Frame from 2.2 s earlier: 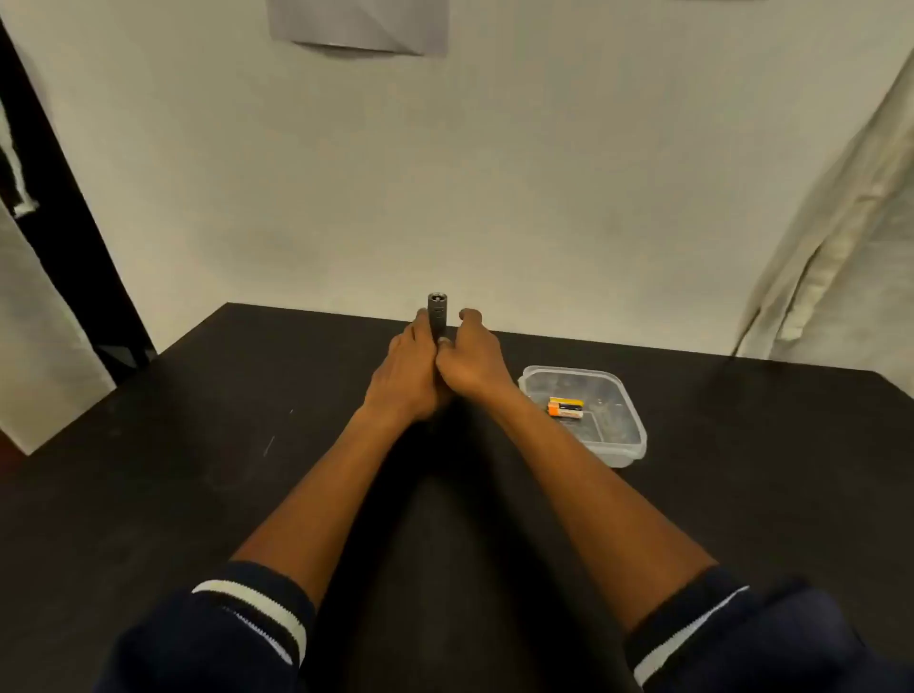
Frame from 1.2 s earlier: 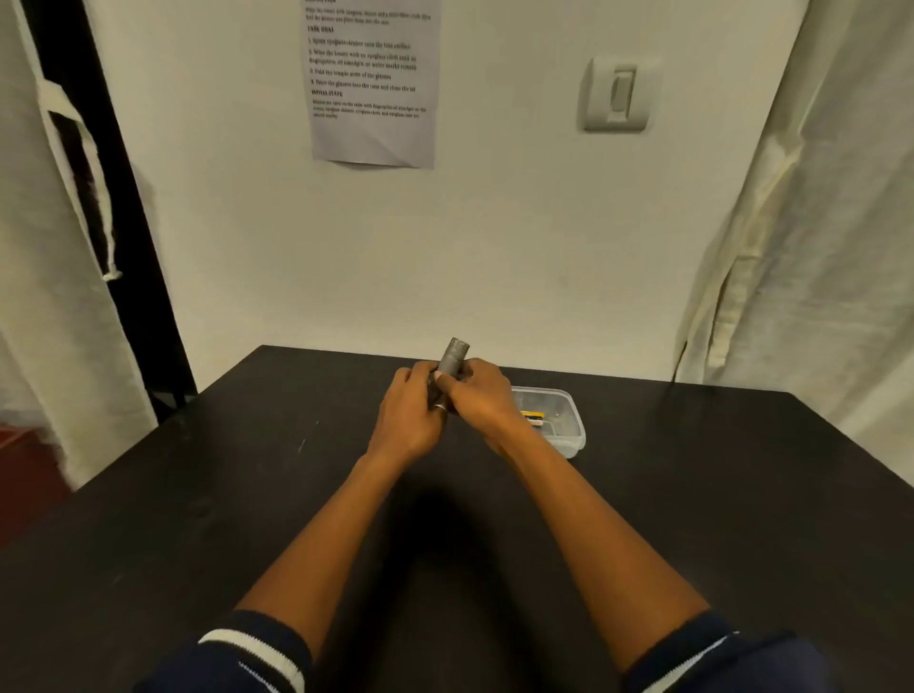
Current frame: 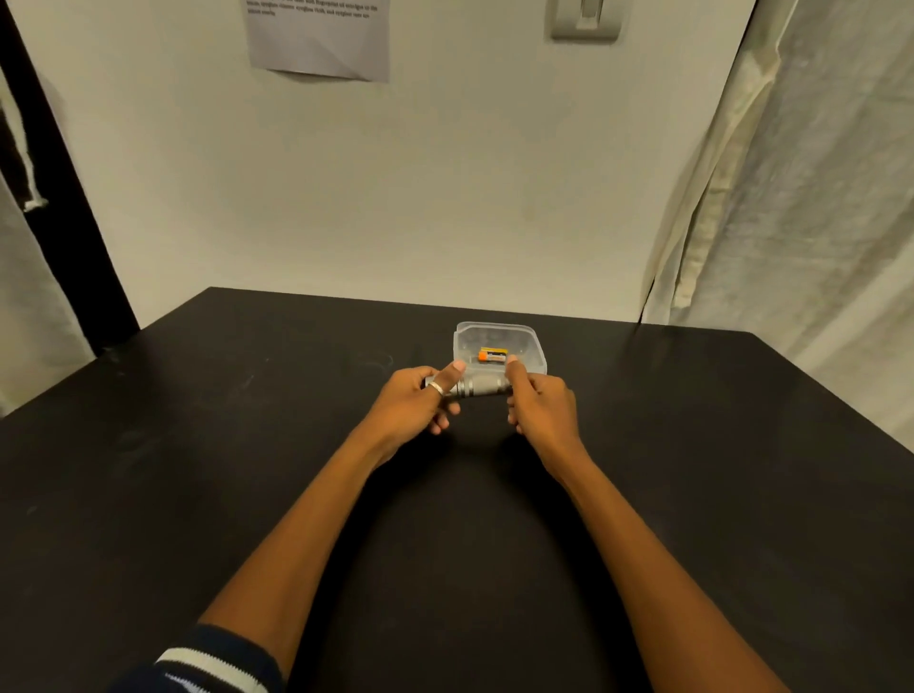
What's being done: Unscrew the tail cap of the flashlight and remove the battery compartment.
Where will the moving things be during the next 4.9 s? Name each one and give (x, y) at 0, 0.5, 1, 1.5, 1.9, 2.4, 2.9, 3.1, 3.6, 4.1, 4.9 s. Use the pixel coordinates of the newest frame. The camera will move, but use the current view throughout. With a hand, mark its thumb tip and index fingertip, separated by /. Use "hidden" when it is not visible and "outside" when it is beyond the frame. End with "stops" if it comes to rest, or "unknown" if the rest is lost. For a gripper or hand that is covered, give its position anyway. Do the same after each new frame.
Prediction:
right hand: (514, 359)/(505, 404) (506, 370)/(495, 378) (505, 378)/(498, 379) (508, 375)/(500, 390) (509, 366)/(498, 387) (509, 367)/(499, 381) (509, 369)/(499, 380) (506, 372)/(499, 392) stops

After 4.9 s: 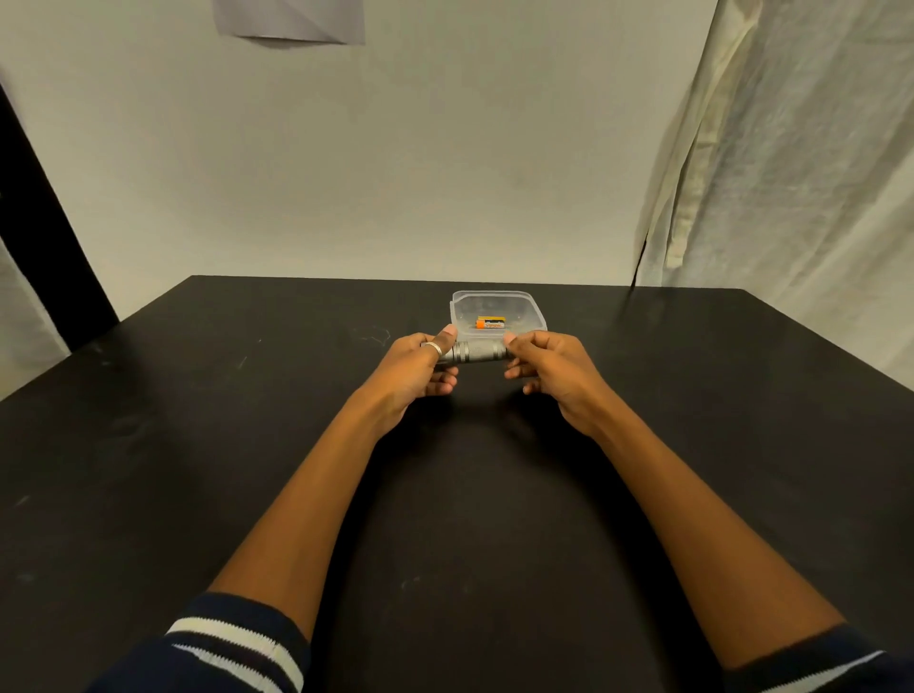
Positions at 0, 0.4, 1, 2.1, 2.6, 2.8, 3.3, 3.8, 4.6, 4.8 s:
silver flashlight body: (468, 351) (470, 350) (472, 353) (468, 349) (464, 346) (465, 347) (466, 347) (463, 328) (467, 338) (471, 352)
silver flashlight tail cap: (510, 349) (511, 347) (512, 350) (521, 346) (550, 375) (554, 379) stops
left hand: (451, 325)/(457, 349) (452, 325)/(458, 349) (453, 326)/(458, 347) (449, 324)/(456, 347) (446, 321)/(454, 344) (446, 321)/(454, 344) (446, 322)/(454, 344) (454, 305)/(452, 321) (464, 350)/(463, 325) (475, 372)/(477, 350)
right hand: (505, 338)/(500, 351) (507, 332)/(502, 356) (509, 338)/(504, 354) (520, 352)/(517, 335) (548, 380)/(547, 364) (551, 391)/(549, 364) (533, 319)/(532, 329) (496, 324)/(487, 327) (513, 317)/(509, 311) (507, 314)/(505, 307)

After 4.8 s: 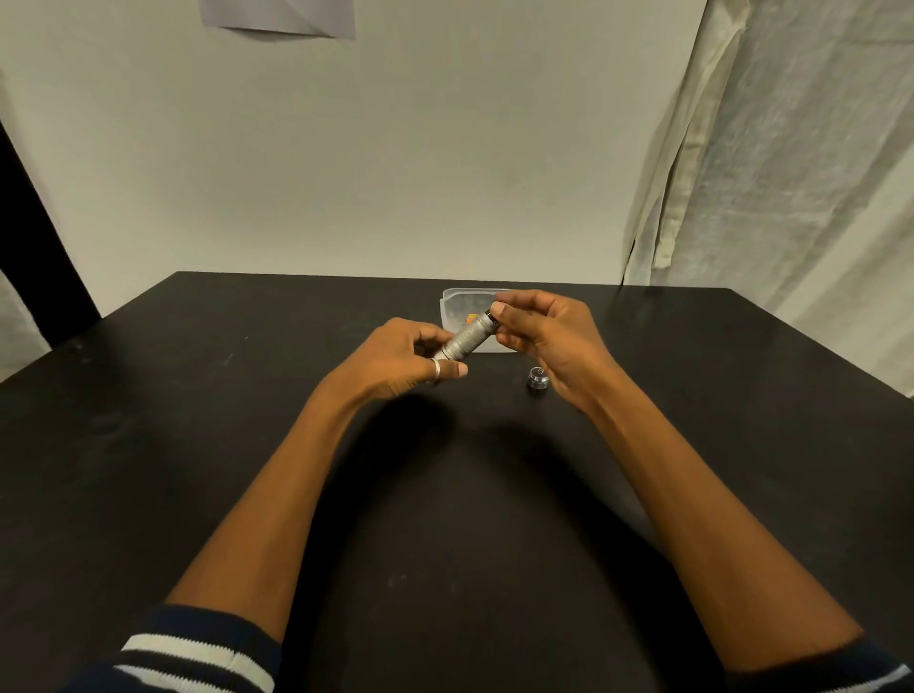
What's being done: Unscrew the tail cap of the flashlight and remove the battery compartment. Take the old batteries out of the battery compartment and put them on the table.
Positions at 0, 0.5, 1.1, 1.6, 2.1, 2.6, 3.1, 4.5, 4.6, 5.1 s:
silver flashlight body: (458, 347) (442, 339) stops
black battery compartment: (494, 316) (526, 294) (517, 307) (527, 314) (491, 330) (492, 337) (488, 335) (494, 340) stops
silver and orange battery: hidden hidden hidden hidden (495, 325) (499, 337) (498, 335) (556, 379) stops
left hand: (464, 369)/(467, 347) (462, 363)/(447, 333) (471, 321)/(431, 285) (506, 323)/(514, 318) (488, 343)/(501, 337) (487, 345)/(501, 342) (486, 349)/(501, 347) (485, 352)/(495, 348) (485, 352)/(495, 348) (483, 347)/(504, 344)
right hand: (496, 310)/(494, 304) (542, 281)/(541, 279) (533, 285)/(532, 286) (532, 281)/(535, 293) (490, 346)/(501, 313) (491, 370)/(500, 323) (491, 360)/(506, 322) (552, 365)/(556, 376) (551, 359)/(557, 375) (521, 318)/(512, 317)

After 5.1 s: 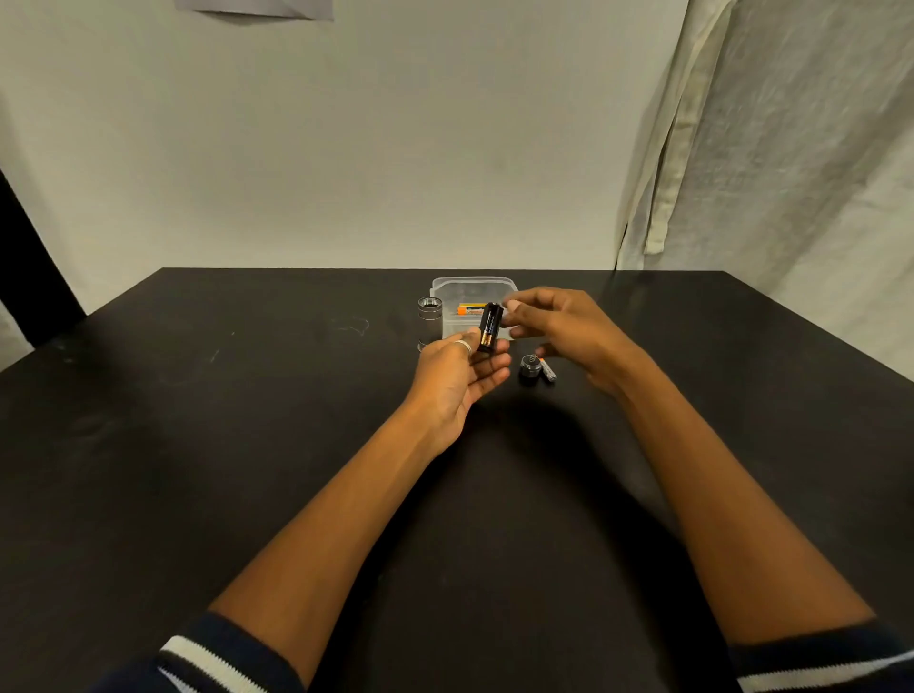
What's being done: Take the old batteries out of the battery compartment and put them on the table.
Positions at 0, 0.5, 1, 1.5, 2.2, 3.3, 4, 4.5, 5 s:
black and orange battery: hidden hidden hidden hidden hidden (561, 347) (554, 366) stops
right hand: (511, 306)/(502, 305) (496, 305)/(499, 315) (489, 338)/(486, 306) (491, 348)/(487, 294) (489, 344)/(497, 310) (547, 321)/(553, 334) (549, 352)/(554, 364) (549, 336)/(558, 364) (502, 319)/(492, 317)

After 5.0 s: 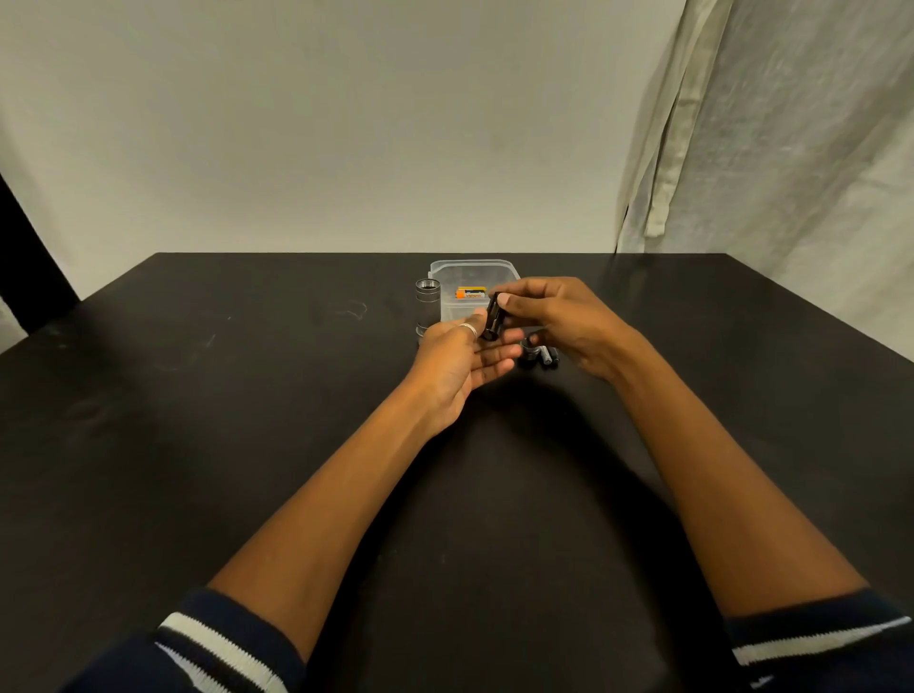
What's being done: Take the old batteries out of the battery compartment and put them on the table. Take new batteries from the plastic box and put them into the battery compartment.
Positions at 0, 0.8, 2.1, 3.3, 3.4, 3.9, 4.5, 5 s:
black and copper battery: hidden (494, 314) (487, 320) (562, 349) stops
right hand: (500, 301)/(491, 299) (493, 319)/(492, 284) (485, 335)/(482, 313) (556, 335)/(561, 343) (556, 335)/(560, 344) (558, 308)/(569, 338) (498, 272)/(482, 271) (474, 291)/(462, 296)

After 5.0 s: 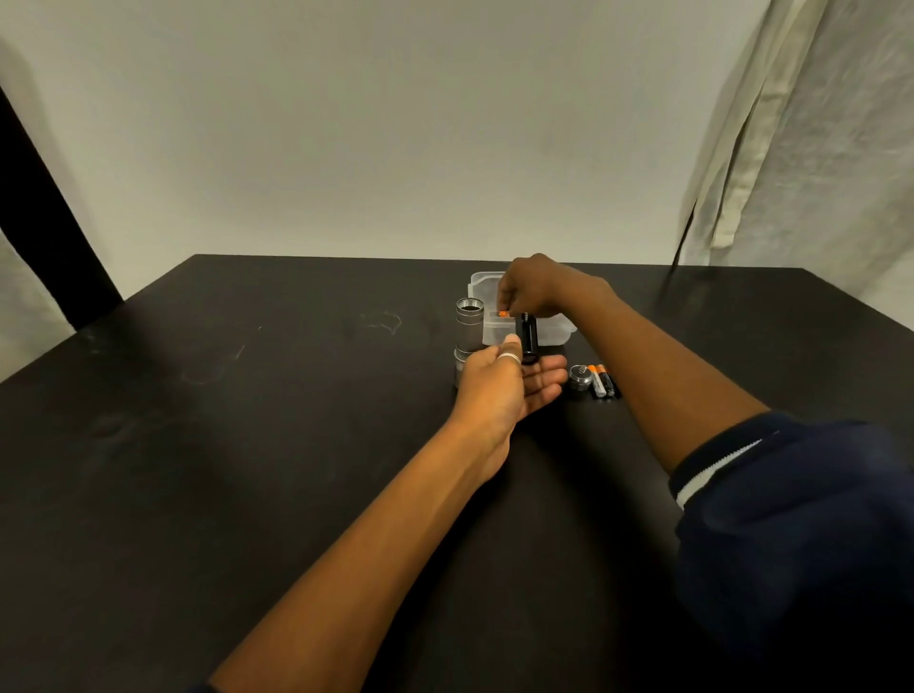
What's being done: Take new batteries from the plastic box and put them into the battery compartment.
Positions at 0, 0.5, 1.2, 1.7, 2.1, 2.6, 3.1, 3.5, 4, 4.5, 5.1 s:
silver and orange battery: (511, 314) (533, 283) (537, 335) (537, 335) (540, 340) (520, 335) (511, 329) (511, 327) (521, 334) hidden hidden
black and copper battery: (514, 311) (514, 311) (514, 311) (514, 311) (514, 311) (514, 311) (514, 311) (503, 312) (519, 266) (574, 292) (547, 322)
right hand: (517, 307)/(503, 312) (540, 266)/(542, 259) (536, 327)/(538, 320) (528, 350)/(542, 305) (534, 332)/(536, 318) (538, 283)/(537, 297) (511, 307)/(505, 305) (511, 309)/(508, 307) (525, 265)/(511, 252) (577, 277)/(575, 267) (546, 306)/(553, 294)

